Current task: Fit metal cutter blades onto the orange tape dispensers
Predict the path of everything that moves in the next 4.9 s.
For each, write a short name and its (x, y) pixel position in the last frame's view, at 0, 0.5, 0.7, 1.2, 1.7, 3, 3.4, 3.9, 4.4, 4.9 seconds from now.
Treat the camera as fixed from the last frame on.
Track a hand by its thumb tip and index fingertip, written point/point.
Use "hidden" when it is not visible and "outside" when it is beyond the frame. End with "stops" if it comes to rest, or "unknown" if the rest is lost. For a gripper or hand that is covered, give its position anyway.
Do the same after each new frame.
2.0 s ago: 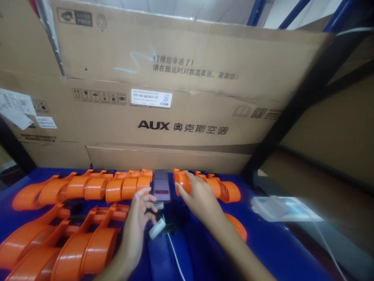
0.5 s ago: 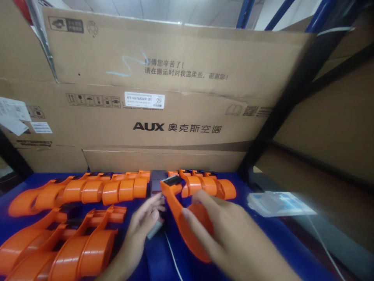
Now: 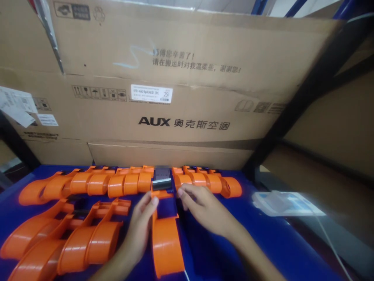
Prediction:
orange tape dispenser: (165, 236) (170, 234) (168, 235) (167, 230) (146, 237) (167, 236) (164, 237) (160, 234) (165, 236) (163, 236)
blue plastic guide plate: (167, 208) (168, 210) (166, 211) (166, 214) (190, 205) hidden hidden hidden hidden hidden
black plastic blade cover: (162, 185) (164, 189) (163, 190) (162, 191) (150, 190) (164, 200) (163, 204) (158, 198) (161, 202) (161, 201)
left hand: (157, 194)/(160, 187) (162, 197)/(159, 185) (161, 197)/(156, 183) (160, 199)/(154, 186) (143, 196)/(141, 193) (168, 202)/(167, 200) (167, 204)/(168, 204) (161, 196)/(164, 201) (169, 202)/(168, 203) (163, 198)/(167, 204)
right hand: (178, 188)/(182, 203) (175, 203)/(175, 211) (176, 206)/(179, 214) (174, 205)/(178, 217) (197, 201)/(191, 196) (176, 211)/(171, 201) (174, 213)/(169, 209) (174, 211)/(166, 195) (176, 215)/(167, 195) (174, 213)/(169, 201)

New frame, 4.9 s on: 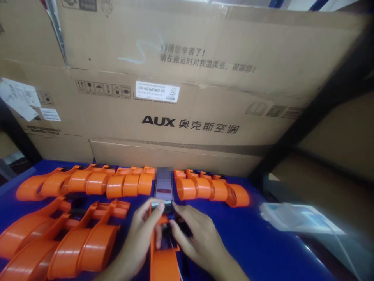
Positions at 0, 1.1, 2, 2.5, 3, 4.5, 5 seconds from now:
orange tape dispenser: (164, 254) (160, 257) (152, 250) (158, 254) (168, 258) (131, 237) (146, 235)
black plastic blade cover: (162, 207) (162, 211) (178, 206) (178, 216) hidden hidden hidden
metal cutter blade: hidden hidden (154, 196) (161, 202) (172, 209) (157, 205) (157, 205)
left hand: (164, 204)/(168, 210) (164, 208)/(167, 212) (154, 196)/(159, 203) (162, 203)/(163, 206) (173, 216)/(170, 208) (132, 188)/(137, 210) (140, 188)/(142, 187)
right hand: (175, 221)/(171, 207) (187, 200)/(184, 204) (188, 207)/(182, 203) (186, 213)/(176, 212) (176, 207)/(173, 210) (188, 202)/(187, 207) (177, 215)/(169, 213)

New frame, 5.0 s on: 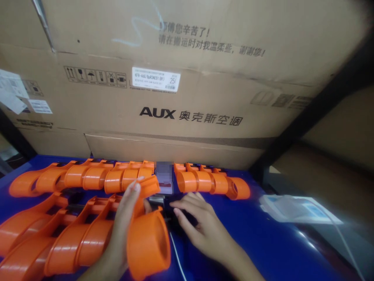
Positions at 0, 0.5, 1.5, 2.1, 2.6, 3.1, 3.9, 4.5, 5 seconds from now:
orange tape dispenser: (146, 233) (176, 215) (248, 250) stops
orange tape dispenser: (203, 180) (203, 180) (203, 180) (209, 167) (159, 233) (156, 248) (165, 249) (168, 250) (160, 251)
blue plastic guide plate: hidden hidden hidden hidden hidden (162, 215) (167, 218) (171, 212) hidden
black plastic blade cover: hidden hidden hidden hidden (156, 179) (164, 189) (166, 192) (160, 186) (158, 188)
left hand: (139, 183)/(142, 181) (148, 187)/(151, 180) (158, 193)/(158, 189) (160, 194)/(162, 191) (150, 191)/(155, 185) (159, 193)/(161, 189) (164, 198)/(163, 187) (155, 195)/(160, 192) unknown
right hand: (178, 210)/(169, 207) (184, 230)/(178, 201) (208, 193)/(202, 170) (217, 177)/(205, 156) (164, 270)/(148, 212) (175, 204)/(175, 212) (179, 209)/(181, 221) (179, 211)/(182, 218) (173, 234)/(163, 233)

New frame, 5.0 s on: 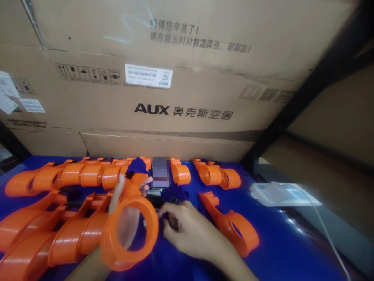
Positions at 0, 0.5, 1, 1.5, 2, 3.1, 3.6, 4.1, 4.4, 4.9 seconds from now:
orange tape dispenser: (157, 235) (149, 236) (163, 235) (161, 240) (154, 235) (157, 238) (159, 236) (154, 235) (155, 236) (157, 238)
black plastic blade cover: (154, 180) (152, 181) (163, 192) (161, 194) (153, 186) (157, 192) (160, 194) (156, 191) (156, 192) (159, 194)
right hand: (170, 222)/(161, 221) (171, 202)/(166, 187) (175, 203)/(171, 184) (173, 205)/(166, 185) (171, 202)/(163, 182) (169, 204)/(166, 190) (171, 205)/(169, 197) (192, 181)/(189, 181) (189, 189)/(184, 189) (187, 189)/(182, 187)

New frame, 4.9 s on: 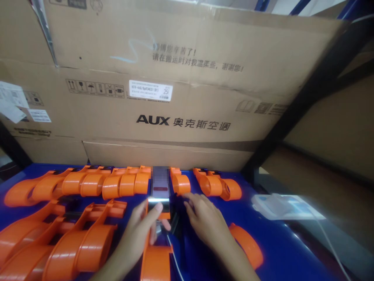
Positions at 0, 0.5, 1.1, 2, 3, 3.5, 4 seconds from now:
orange tape dispenser: (156, 253) (158, 253) (150, 247) (163, 250) (162, 249) (136, 241) hidden
black plastic blade cover: (158, 205) (165, 206) (170, 212) hidden hidden hidden hidden
metal cutter blade: hidden hidden (153, 193) (169, 198) (174, 196) (154, 203) hidden
left hand: (161, 202)/(162, 212) (161, 199)/(164, 213) (148, 192)/(158, 215) (168, 209)/(170, 204) (164, 206)/(164, 202) (130, 193)/(138, 205) unknown
right hand: (187, 200)/(182, 197) (171, 215)/(163, 202) (179, 210)/(167, 205) (178, 198)/(176, 201) (182, 196)/(182, 200) (169, 210)/(169, 217) (174, 211)/(169, 198)

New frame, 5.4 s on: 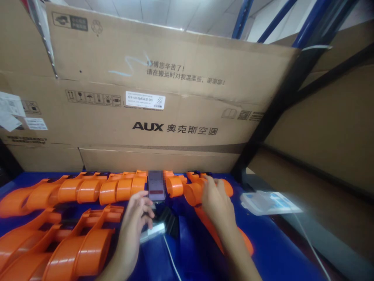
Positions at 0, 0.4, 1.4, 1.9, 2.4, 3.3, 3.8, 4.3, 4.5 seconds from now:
orange tape dispenser: (202, 180) (206, 185) (179, 186) (163, 219) (154, 237) (158, 240) (138, 239) (146, 241) (148, 239)
blue plastic guide plate: hidden hidden hidden hidden (159, 220) (160, 224) (183, 206) (186, 220) (186, 222)
right hand: (205, 184)/(204, 177) (207, 187)/(209, 182) (206, 197)/(223, 213) (168, 200)/(169, 210) (168, 211)/(169, 216) (167, 211)/(168, 220) (188, 192)/(184, 189) (195, 209)/(191, 210) (195, 212)/(192, 213)

